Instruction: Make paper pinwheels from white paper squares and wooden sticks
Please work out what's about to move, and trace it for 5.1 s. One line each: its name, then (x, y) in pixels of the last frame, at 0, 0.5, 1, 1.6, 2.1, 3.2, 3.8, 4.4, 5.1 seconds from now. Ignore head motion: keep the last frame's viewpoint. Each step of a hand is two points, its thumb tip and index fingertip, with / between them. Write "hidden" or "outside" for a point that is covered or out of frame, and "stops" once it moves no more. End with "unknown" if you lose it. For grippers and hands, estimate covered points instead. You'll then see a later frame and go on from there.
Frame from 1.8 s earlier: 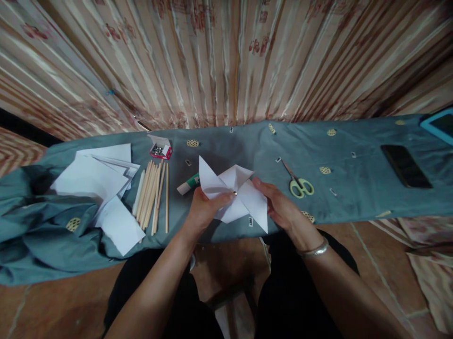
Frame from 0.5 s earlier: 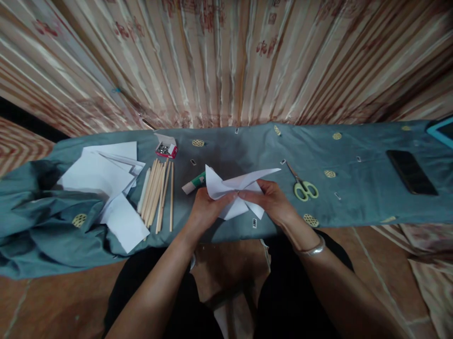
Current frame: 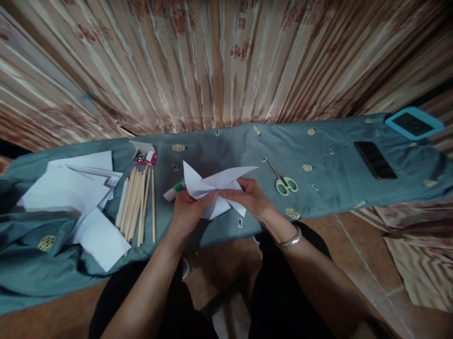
left hand: (220, 194)/(214, 187) (222, 196)/(218, 190) (220, 196)/(216, 191) (220, 196)/(215, 192) (221, 196)/(216, 190) (219, 199)/(215, 193) (216, 201)/(214, 195) (197, 196)/(199, 193) (161, 185)/(166, 185)
right hand: (219, 195)/(218, 187) (222, 196)/(221, 189) (219, 197)/(220, 191) (220, 196)/(221, 191) (220, 196)/(221, 191) (219, 198)/(220, 195) (214, 200)/(214, 196) (221, 191)/(222, 189) (219, 192)/(221, 189)

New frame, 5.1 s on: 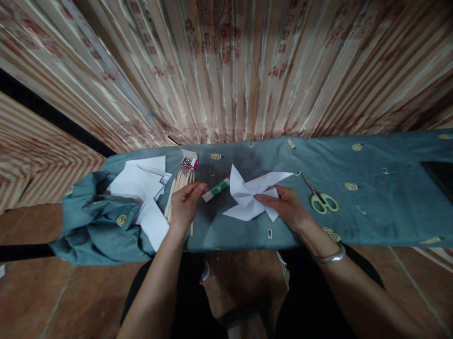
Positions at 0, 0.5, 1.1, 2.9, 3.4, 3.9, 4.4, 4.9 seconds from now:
white paper pinwheel: (253, 196) (256, 196) (256, 197) (289, 199) (284, 217) (294, 226) (301, 225) (300, 227)
wooden stick: (193, 203) (194, 203) (190, 198) (258, 223) (268, 215) (277, 207) (279, 211) (283, 210)
left hand: (204, 186)/(207, 186) (195, 191)/(195, 185) (193, 190)/(194, 184) (275, 195)/(265, 191) unknown
right hand: (255, 197)/(255, 195) (257, 198)/(256, 195) (257, 198)/(256, 195) (295, 201)/(286, 193) (292, 218)/(284, 213) (306, 224)/(298, 220) (312, 226)/(300, 214) (306, 223)/(302, 216)

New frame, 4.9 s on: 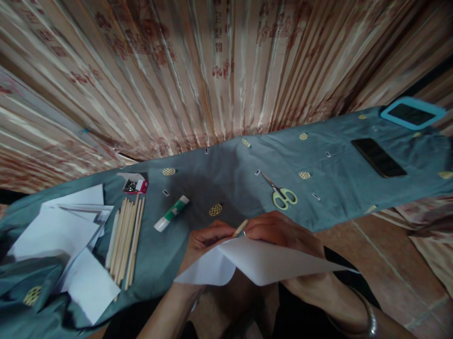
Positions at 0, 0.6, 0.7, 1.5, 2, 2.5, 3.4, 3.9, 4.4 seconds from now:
white paper pinwheel: (248, 260) (249, 260) (248, 259) (245, 235) (240, 216) (231, 222) (226, 222) (228, 226) (230, 228)
wooden stick: (237, 232) (240, 233) (241, 233) (233, 258) (229, 271) (227, 281) (225, 281) (231, 280) (237, 287)
left hand: (240, 241)/(238, 235) (237, 250)/(239, 238) (237, 249)/(239, 239) (245, 244)/(238, 242) (245, 247)/(242, 232) (239, 260)/(235, 237) (235, 256)/(230, 236) (245, 252)/(234, 248) (247, 279)/(244, 281)
right hand: (254, 251)/(248, 244) (255, 253)/(249, 243) (255, 255)/(248, 243) (250, 233)/(247, 233) (241, 218)/(243, 214) (228, 228)/(233, 220) (220, 225)/(229, 221) (229, 226)/(234, 219) (229, 228)/(234, 220)

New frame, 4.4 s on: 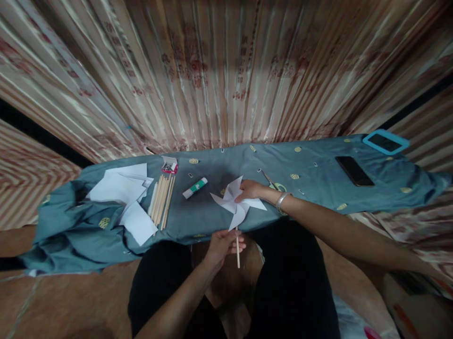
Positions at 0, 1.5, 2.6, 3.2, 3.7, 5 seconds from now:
left hand: (245, 229)/(242, 234) (243, 228)/(246, 235) (247, 226)/(249, 237) (250, 225)/(253, 236) (241, 227)/(244, 239) (244, 226)/(248, 234)

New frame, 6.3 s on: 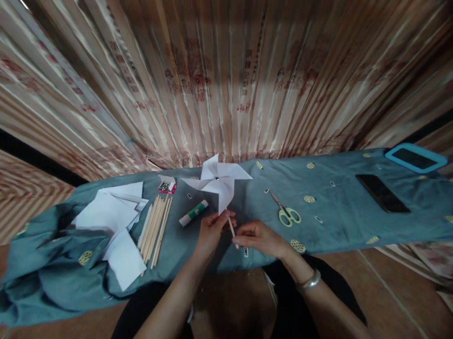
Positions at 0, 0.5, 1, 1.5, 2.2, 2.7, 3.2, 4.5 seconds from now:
white paper pinwheel: (217, 178) (219, 175) (218, 176) (220, 177) (236, 183) (236, 183) (232, 181) (231, 181)
wooden stick: (229, 216) (225, 211) (224, 213) (225, 214) (235, 221) (236, 221) (233, 218) (234, 222)
left hand: (233, 211)/(234, 215) (230, 213)/(230, 214) (230, 217)/(227, 215) (231, 220)/(229, 217) (241, 229)/(238, 224) (240, 228)/(239, 224) (238, 225)/(235, 221) (240, 224)/(238, 222)
right hand: (231, 240)/(235, 248) (223, 237)/(229, 247) (250, 205)/(249, 210) (268, 204)/(272, 196) (271, 187)/(266, 187) (265, 190)/(266, 193) (259, 194)/(260, 197) (236, 216)/(236, 221)

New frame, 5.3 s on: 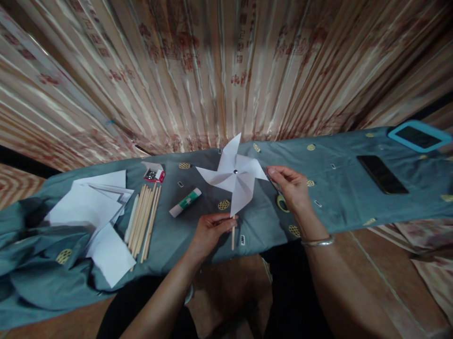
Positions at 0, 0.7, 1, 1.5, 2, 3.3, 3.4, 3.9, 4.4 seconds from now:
white paper pinwheel: (235, 171) (234, 171) (232, 170) (229, 168) (227, 167) (228, 168) (228, 168) (230, 169) (237, 173)
wooden stick: (234, 217) (233, 214) (232, 212) (230, 209) (229, 208) (230, 212) (230, 212) (231, 211) (235, 215)
left hand: (240, 222)/(238, 217) (239, 220)/(237, 216) (238, 219)/(235, 214) (236, 216)/(232, 211) (234, 215)/(231, 210) (236, 216)/(232, 211) (236, 216)/(233, 211) (237, 217)/(233, 212) (241, 222)/(238, 218)
right hand: (267, 170)/(268, 170) (263, 175)/(263, 177) (261, 176)/(262, 179) (256, 181)/(257, 183) (248, 186)/(253, 191) (232, 201)/(233, 204) (230, 202)/(231, 205) (260, 176)/(262, 187) (265, 172)/(265, 174)

